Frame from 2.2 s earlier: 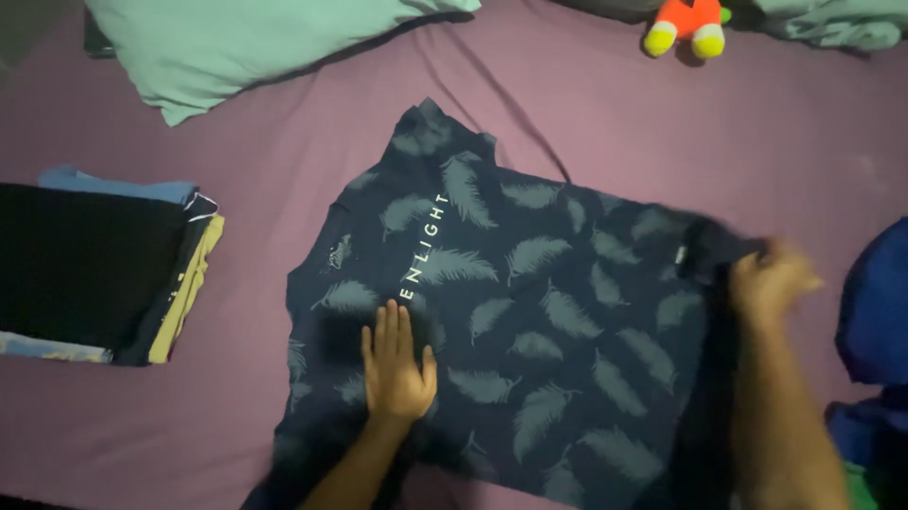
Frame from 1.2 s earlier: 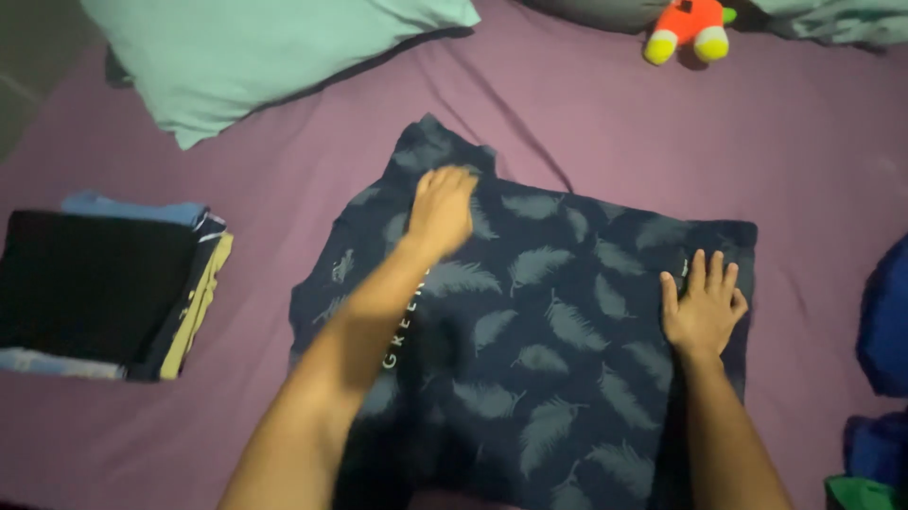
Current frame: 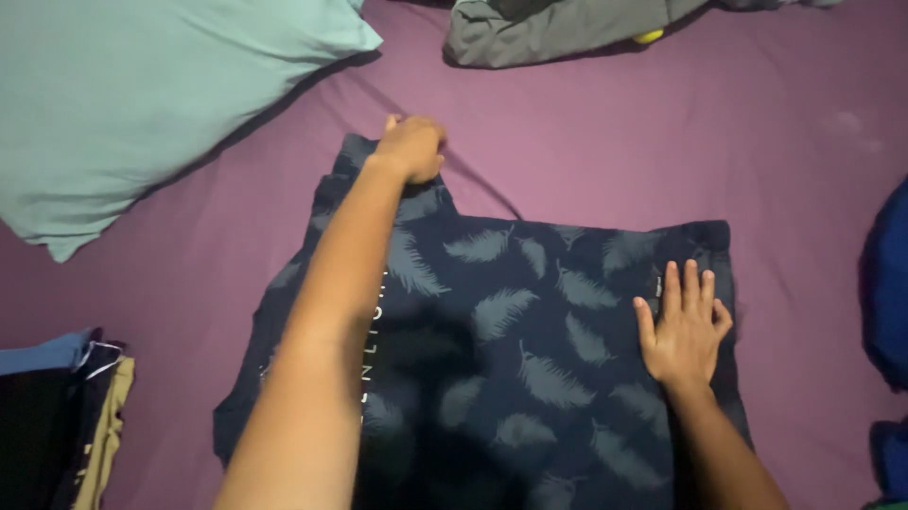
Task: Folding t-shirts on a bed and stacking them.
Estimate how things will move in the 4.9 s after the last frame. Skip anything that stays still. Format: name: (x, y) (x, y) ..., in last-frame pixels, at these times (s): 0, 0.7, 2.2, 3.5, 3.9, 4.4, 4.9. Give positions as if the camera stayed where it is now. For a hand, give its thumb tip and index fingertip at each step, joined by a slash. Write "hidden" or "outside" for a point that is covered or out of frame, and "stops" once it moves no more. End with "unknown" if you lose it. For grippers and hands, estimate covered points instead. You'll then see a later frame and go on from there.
left hand: (442, 158)/(439, 139) (357, 112)/(334, 124) (423, 147)/(433, 125) (381, 304)/(370, 277) (396, 369)/(362, 326) (442, 459)/(411, 410) outside
right hand: (641, 302)/(678, 266) (644, 306)/(680, 270) (644, 311)/(681, 273) (654, 300)/(692, 265) (682, 311)/(714, 279) (681, 505)/(721, 462) outside

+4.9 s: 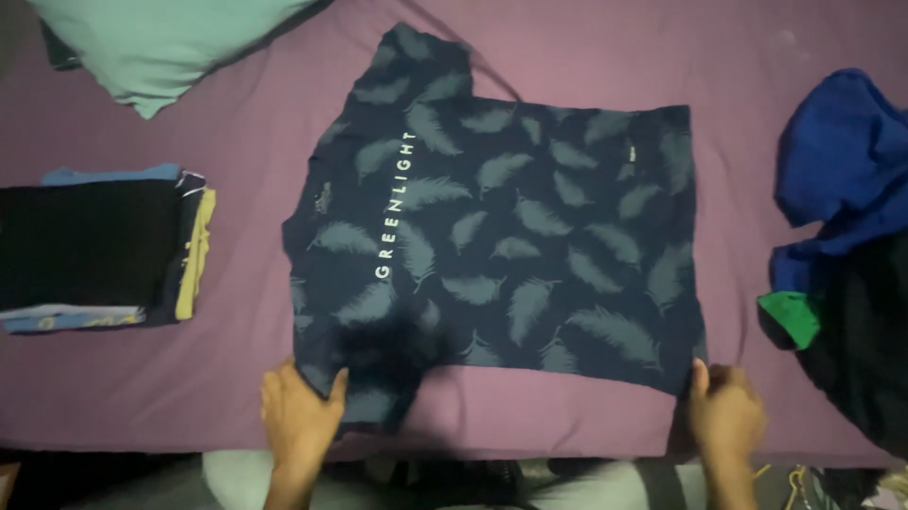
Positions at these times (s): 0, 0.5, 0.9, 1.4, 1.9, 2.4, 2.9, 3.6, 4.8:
navy feather-print t-shirt: (485, 221) (498, 227) (502, 222) (500, 225) (497, 237) (488, 268) (497, 237) (500, 247) (507, 321)
left hand: (347, 365)/(292, 349) (306, 373)/(300, 390) (299, 353)/(296, 363) (310, 253)/(309, 271) (306, 388)/(303, 386) (268, 401)/(278, 392) (313, 229)/(326, 231) (284, 320)/(273, 307) (303, 401)/(289, 382)
right hand: (694, 360)/(717, 375) (707, 386)/(707, 396) (708, 384)/(710, 403) (707, 379)/(709, 395) (720, 407)/(720, 418) (750, 427)/(752, 436) (723, 276)/(721, 291) (720, 336)/(722, 342) (734, 413)/(749, 417)

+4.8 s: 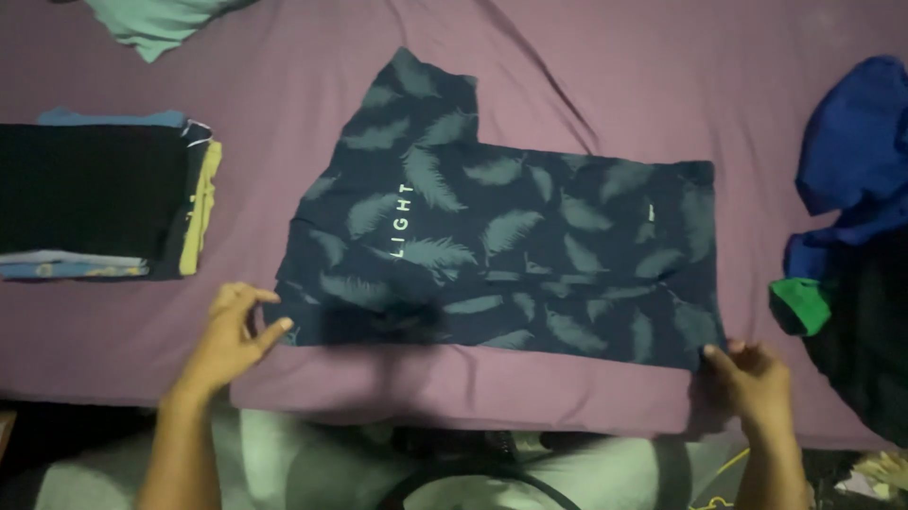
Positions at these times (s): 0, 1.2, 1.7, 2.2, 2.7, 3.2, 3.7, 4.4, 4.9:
navy feather-print t-shirt: (499, 252) (497, 260) (505, 257) (491, 261) (493, 269) (502, 275) (496, 271) (501, 266) (501, 265)
left hand: (287, 325)/(272, 306) (333, 195)/(331, 211) (338, 204)/(332, 206) (275, 276)/(264, 273) (283, 339)/(278, 341) (366, 303)/(361, 291) (468, 271)/(463, 267) (477, 264)/(472, 260) (476, 260)/(470, 256)
right hand: (713, 350)/(726, 355) (686, 284)/(708, 280) (417, 258)/(422, 253) (482, 268)/(497, 265) (618, 304)/(633, 288) (732, 293)/(740, 307) (714, 294)/(721, 310) (704, 283)/(710, 281) (699, 283)/(718, 278)

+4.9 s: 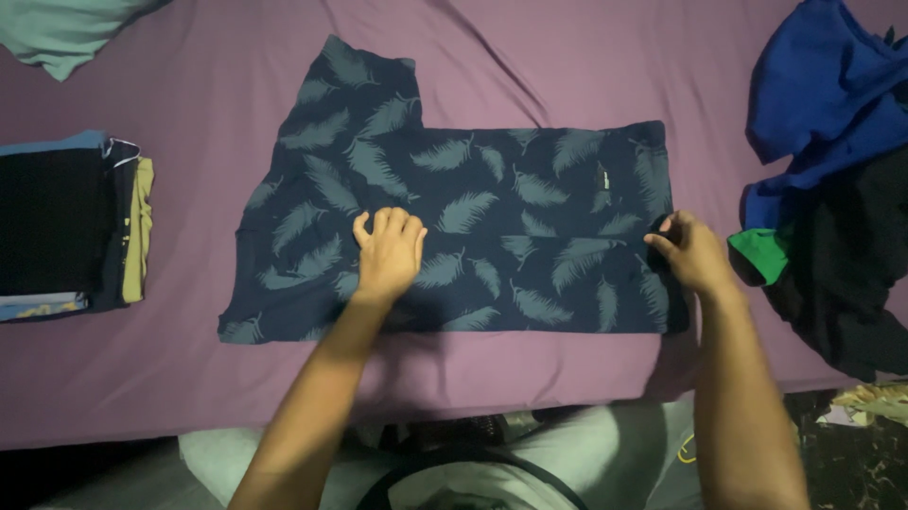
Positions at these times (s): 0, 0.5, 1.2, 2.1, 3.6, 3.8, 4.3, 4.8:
left hand: (425, 232)/(419, 229) (535, 327)/(532, 271) (484, 256)/(484, 241) (437, 325)/(408, 278) (312, 358)/(319, 342) (304, 352)/(308, 340) (287, 337)/(264, 334) (253, 280)/(238, 277)
right hand: (647, 239)/(666, 232) (664, 228)/(676, 225) (621, 304)/(668, 282) (548, 318)/(592, 270) (553, 350)/(550, 335) (563, 351)/(558, 336) (666, 314)/(693, 319) (505, 242)/(516, 232)

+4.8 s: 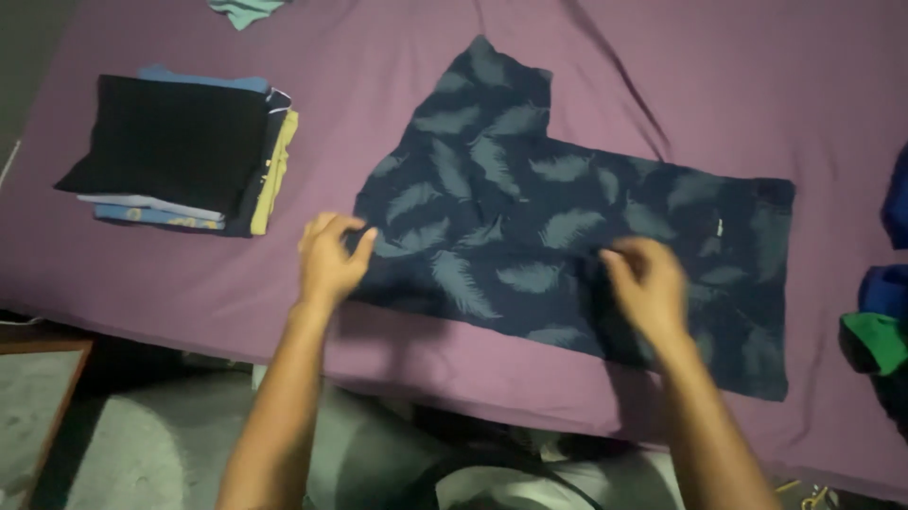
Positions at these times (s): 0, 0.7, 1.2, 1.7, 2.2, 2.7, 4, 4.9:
navy feather-print t-shirt: (556, 245) (546, 223) (544, 217) (550, 215) (544, 209) (559, 214) (558, 249) (559, 251)
left hand: (373, 233)/(361, 228) (430, 129)/(427, 124) (346, 234)/(337, 232) (347, 266)/(337, 265) (401, 179)/(383, 168) (420, 153)/(409, 151) (387, 213)/(369, 230) (404, 292)/(409, 274)
right hand: (612, 256)/(624, 249) (527, 165)/(529, 167) (489, 145)/(505, 124) (452, 131)/(475, 127) (502, 127)/(530, 124) (530, 185)/(547, 189) (517, 266)/(516, 285) (478, 305)/(498, 290)

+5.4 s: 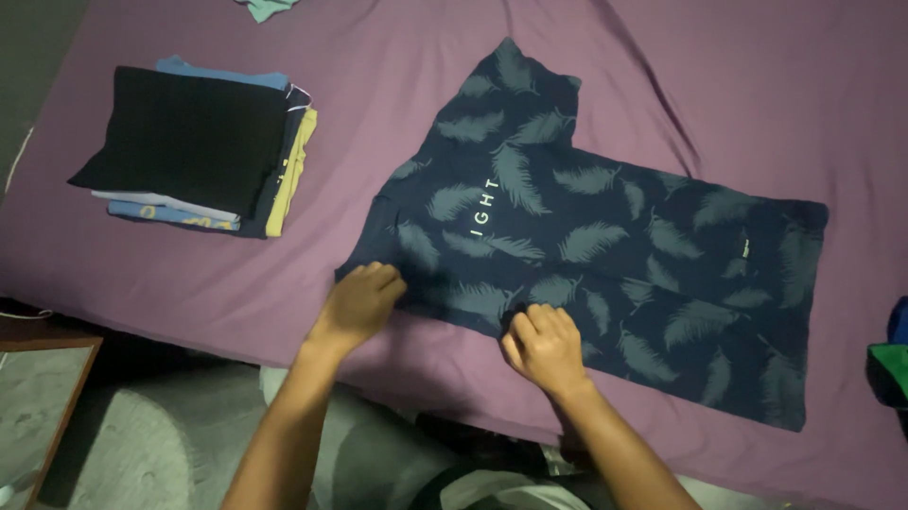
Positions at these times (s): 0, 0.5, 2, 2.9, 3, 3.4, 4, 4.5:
navy feather-print t-shirt: (576, 259) (581, 258) (568, 250) (564, 245) (565, 246) (568, 243) (565, 242) (560, 236)
left hand: (391, 294)/(401, 292) (444, 263)/(445, 254) (553, 255)/(551, 251) (599, 313)/(613, 277) (612, 311)/(625, 280) (596, 293)/(603, 250) (338, 252)/(326, 239) (333, 252)/(328, 249)
right hand: (508, 327)/(521, 332) (554, 289)/(559, 282) (708, 313)/(765, 290) (832, 337)/(839, 333) (811, 307)/(824, 299) (784, 303)/(799, 303) (675, 295)/(693, 282) (612, 278)/(628, 242)

